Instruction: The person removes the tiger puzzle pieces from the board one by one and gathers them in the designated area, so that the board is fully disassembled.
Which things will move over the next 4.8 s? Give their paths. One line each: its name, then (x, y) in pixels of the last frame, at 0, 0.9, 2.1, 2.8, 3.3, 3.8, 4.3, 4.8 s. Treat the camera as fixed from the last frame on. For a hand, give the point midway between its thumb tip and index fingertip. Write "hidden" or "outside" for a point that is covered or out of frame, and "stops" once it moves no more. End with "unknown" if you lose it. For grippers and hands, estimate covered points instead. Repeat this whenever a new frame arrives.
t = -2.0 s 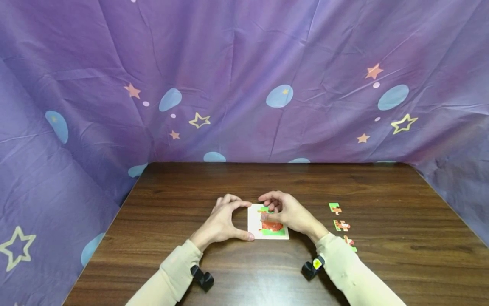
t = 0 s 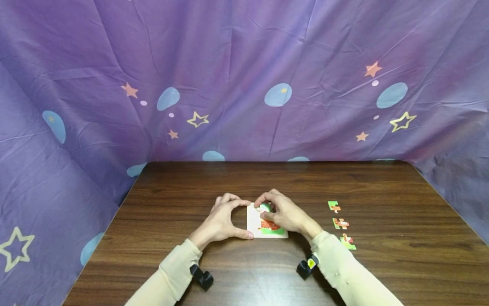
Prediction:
green and orange puzzle edge piece: (264, 208) (264, 208) (281, 182) (312, 190) (311, 198) (313, 204) stops
right hand: (266, 210) (269, 208) (286, 182) (315, 190) (316, 197) (316, 204) stops

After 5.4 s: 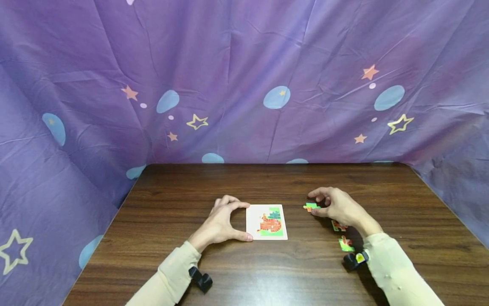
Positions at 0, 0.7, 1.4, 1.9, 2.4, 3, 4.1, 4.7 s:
right hand: (314, 202) (291, 182) (268, 201) (266, 210) (267, 220) stops

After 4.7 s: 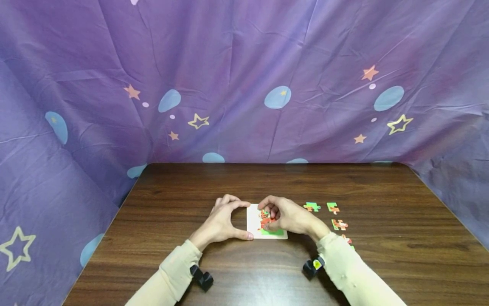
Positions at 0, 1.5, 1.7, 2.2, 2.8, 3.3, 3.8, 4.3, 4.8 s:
orange puzzle piece with pale top: (265, 217) (294, 187) (307, 189) (325, 210) (322, 224) stops
right hand: (268, 217) (297, 187) (309, 189) (327, 208) (324, 223) (321, 222) stops

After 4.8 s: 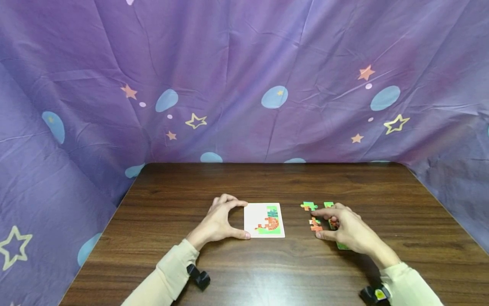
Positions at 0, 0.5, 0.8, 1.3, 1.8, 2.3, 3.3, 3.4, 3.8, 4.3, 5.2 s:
orange puzzle piece with green edge: (263, 229) (263, 229) (263, 229) (263, 229) (263, 229) (263, 229) (262, 229) (262, 229) (262, 228) (263, 229) (269, 217)
right hand: (317, 223) (319, 211) (306, 203) (281, 207) (274, 216) (271, 223) (269, 228) (269, 228) (270, 229) (270, 229) (275, 216)

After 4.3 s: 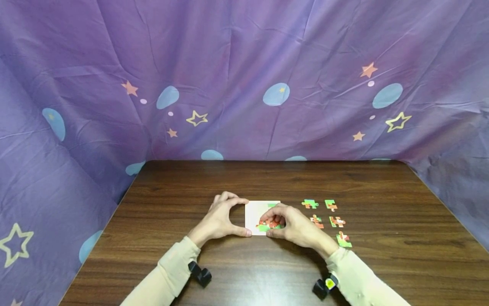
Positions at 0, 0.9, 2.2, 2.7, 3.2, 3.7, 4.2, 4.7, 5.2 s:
orange puzzle piece with green edge: (264, 226) (270, 214) (326, 227) (324, 243) (324, 244) stops
right hand: (271, 226) (277, 213) (329, 226) (327, 240) (327, 242) (326, 241) (326, 240) (319, 220) (295, 191)

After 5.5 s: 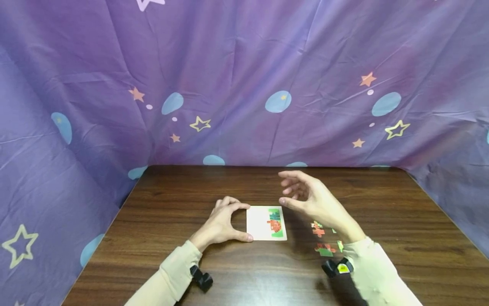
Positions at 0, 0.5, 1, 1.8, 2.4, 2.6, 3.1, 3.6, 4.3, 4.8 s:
right hand: (285, 188) (277, 201) (275, 213) (276, 217) (277, 218) (277, 218) (277, 213) (277, 213) (280, 212) (282, 211)

